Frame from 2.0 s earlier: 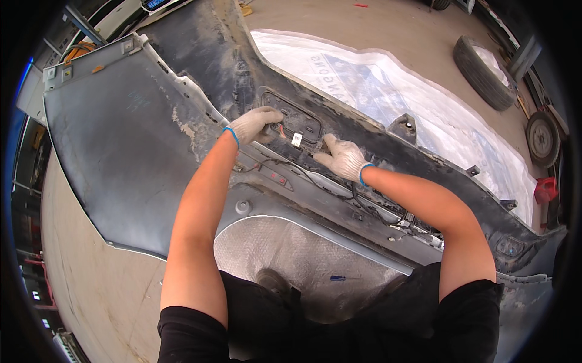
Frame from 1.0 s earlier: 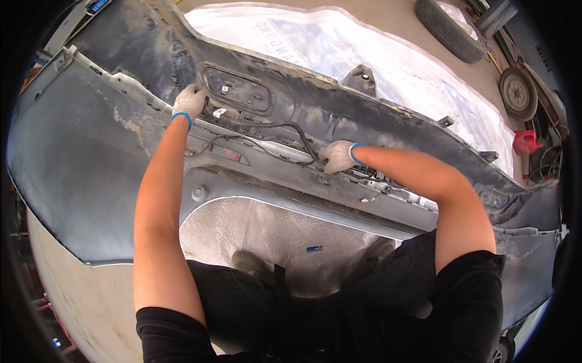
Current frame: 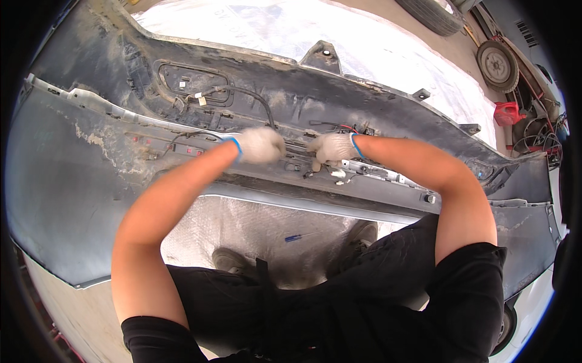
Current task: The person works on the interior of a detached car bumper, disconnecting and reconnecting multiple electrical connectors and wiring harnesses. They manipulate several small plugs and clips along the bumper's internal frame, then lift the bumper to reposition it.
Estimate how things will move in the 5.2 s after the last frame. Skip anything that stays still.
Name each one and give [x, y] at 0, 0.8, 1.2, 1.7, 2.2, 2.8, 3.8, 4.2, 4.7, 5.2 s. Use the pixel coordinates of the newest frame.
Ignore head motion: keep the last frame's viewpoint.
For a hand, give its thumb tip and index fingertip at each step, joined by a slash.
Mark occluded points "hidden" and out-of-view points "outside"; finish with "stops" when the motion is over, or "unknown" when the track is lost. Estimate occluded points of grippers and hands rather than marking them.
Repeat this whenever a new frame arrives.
black wiring harness: [272, 125] [281, 143] [282, 148] stops
left hand: [277, 152]/[279, 151] [300, 168]/[299, 160] [297, 174]/[298, 165] [282, 173]/[275, 172] [287, 175]/[277, 175] [288, 178]/[274, 175] stops
right hand: [321, 165]/[309, 153] [328, 181]/[319, 171] [308, 170]/[312, 166] [311, 173]/[316, 174] [306, 174]/[314, 173] [302, 177]/[312, 174] [300, 179]/[310, 176] [304, 181]/[310, 181] [301, 178]/[308, 179] [319, 185]/[325, 187]

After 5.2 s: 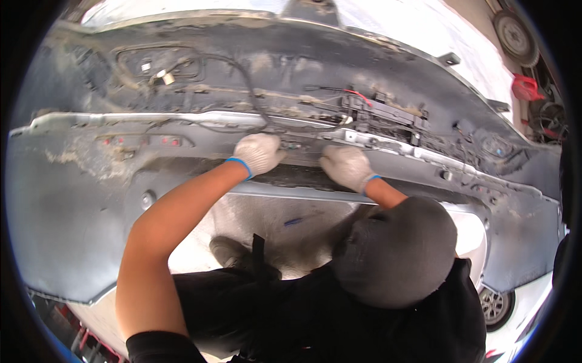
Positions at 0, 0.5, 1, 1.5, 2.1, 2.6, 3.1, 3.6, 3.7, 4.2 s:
black wiring harness: [269, 124] [267, 114] [282, 122] [287, 122] [280, 122] [273, 120] [279, 122] stops
white socket connector: [347, 121] [347, 121] [345, 123] [350, 139] [352, 132] [348, 138] [344, 143] [348, 152] stops
small white plug: hidden [351, 160] [351, 160] [351, 160] [351, 160] [353, 162] [364, 153] [361, 156] stops
left hand: [284, 155]/[272, 151] [303, 142]/[302, 127] [336, 134]/[330, 124] [339, 142]/[329, 137] [339, 131]/[335, 120] [340, 142]/[338, 128] [343, 151]/[343, 143] [345, 155]/[344, 149] [344, 156]/[342, 149] [344, 160]/[339, 149]
right hand: [324, 160]/[331, 162] [386, 138]/[392, 128] [380, 148]/[384, 141] [384, 112]/[390, 106] [372, 153]/[368, 138] [361, 164]/[361, 160] [368, 155]/[365, 154] [363, 156]/[358, 161] stops

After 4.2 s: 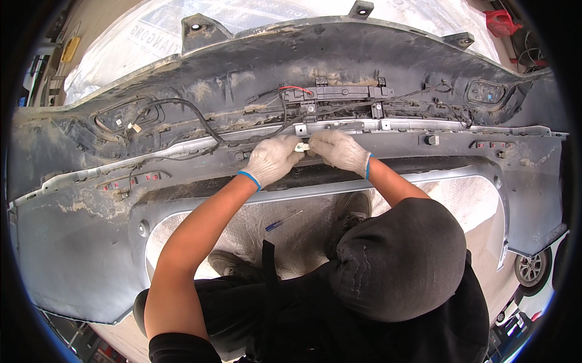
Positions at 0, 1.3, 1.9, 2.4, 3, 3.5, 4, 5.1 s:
black wiring harness: [222, 142] [222, 142] [224, 143] [224, 143] [225, 144] [226, 144] [224, 143] [229, 152]
white socket connector: [300, 147] [297, 148] [300, 148] [302, 148] [300, 149] [298, 149] [299, 147] [300, 168]
small white plug: [306, 147] [305, 147] [306, 147] [308, 147] [305, 149] [303, 148] [304, 147] [302, 165]
left hand: [299, 156]/[293, 147] [299, 157]/[294, 149] [300, 156]/[290, 151] [302, 157]/[297, 148] [304, 157]/[300, 148] [304, 156]/[300, 145] [302, 158]/[295, 147] [302, 178]/[287, 175]
right hand: [312, 146]/[313, 154] [311, 146]/[311, 148] [311, 145]/[312, 154] [311, 147]/[309, 155] [310, 149]/[308, 156] [307, 147]/[308, 153] [308, 148]/[309, 152] [306, 165]/[307, 165]

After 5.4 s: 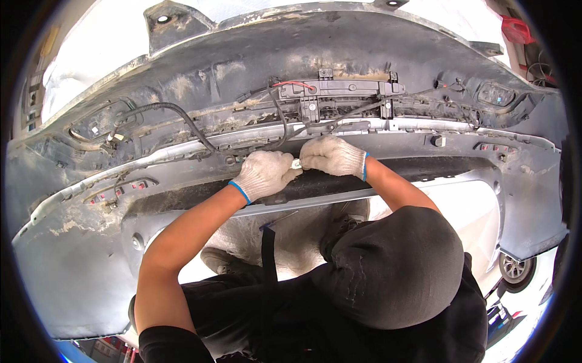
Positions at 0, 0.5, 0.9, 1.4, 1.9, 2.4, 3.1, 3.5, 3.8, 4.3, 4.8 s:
black wiring harness: [215, 151] [213, 150] [211, 147] [212, 149] [213, 150] [205, 144] [212, 148] stops
white socket connector: [296, 163] [299, 153] [299, 136] [300, 143] [299, 144] [294, 143] [297, 144] [302, 134] [301, 131] [298, 134] [294, 138]
small white plug: [300, 163] [304, 154] [302, 137] [304, 144] [303, 144] [299, 144] [300, 144] [305, 133] [305, 131] [304, 134] [302, 137]
left hand: [298, 174]/[281, 168] [295, 160]/[284, 153] [291, 140]/[287, 136] [291, 149]/[289, 137] [291, 148]/[287, 138] [282, 138]/[282, 149] [290, 146]/[281, 147] [293, 137]/[293, 124] [289, 134]/[288, 125] [287, 136]/[288, 127] [268, 113]/[269, 99]
right hand: [305, 165]/[304, 164] [308, 150]/[307, 148] [307, 137]/[314, 135] [308, 146]/[308, 137] [307, 142]/[306, 132] [301, 142]/[305, 135] [304, 142]/[309, 138] [307, 133]/[313, 127] [306, 131]/[312, 126] [305, 131]/[314, 133] [320, 114]/[321, 108]

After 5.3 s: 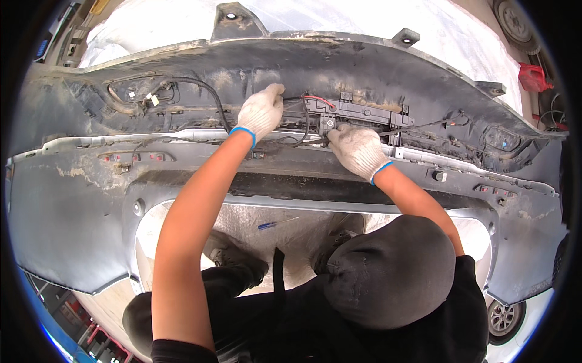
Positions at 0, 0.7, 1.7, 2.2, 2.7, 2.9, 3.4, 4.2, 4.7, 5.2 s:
black wiring harness: [229, 132] [230, 132] [218, 108] [217, 108] [219, 109] [220, 112] [220, 114] [221, 118] [227, 130] [228, 133]
black connector with red wire: [284, 99] [312, 84] [275, 86] [282, 85] [289, 84] [291, 83] [292, 84] [294, 87] [300, 91] [301, 93]
left hand: [278, 101]/[280, 91] [298, 94]/[307, 89] [260, 83]/[273, 77] [267, 83]/[280, 79] [273, 79]/[286, 81] [277, 79]/[287, 90] [277, 79]/[283, 93] [281, 76]/[289, 92] [291, 81]/[299, 95] [292, 77]/[303, 94]
right hand: [336, 144]/[338, 137] [340, 112]/[341, 109] [291, 91]/[295, 85] [296, 88]/[302, 87] [298, 90]/[311, 91] [302, 90]/[316, 88] [304, 91]/[309, 81] [302, 95]/[315, 90] [307, 98]/[321, 96] [311, 99]/[323, 93]

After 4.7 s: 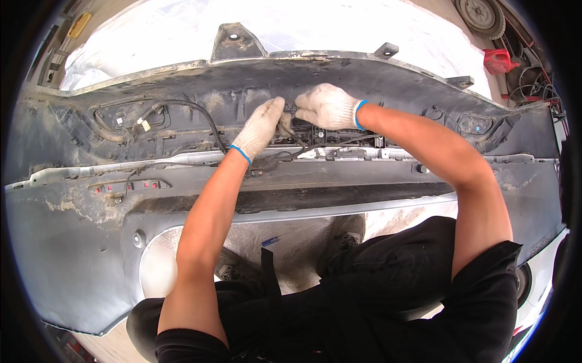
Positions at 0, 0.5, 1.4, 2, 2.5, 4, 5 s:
black wiring harness: [225, 151] [226, 154] [230, 156] [235, 158] [232, 158] [234, 159] [239, 159]
black connector with red wire: [290, 108] [291, 109] [297, 114] [276, 93] [271, 107] stops
left hand: [281, 99]/[288, 112] [282, 95]/[292, 111] [291, 104]/[284, 119] [267, 85]/[274, 101] [261, 101]/[264, 102] [251, 104]/[251, 99] [264, 112]/[265, 106]
right hand: [298, 114]/[309, 111] [301, 115]/[311, 108] [306, 122]/[316, 113] [287, 100]/[295, 96] [282, 110]/[292, 124] [313, 115]/[316, 111] [330, 146]/[331, 138]

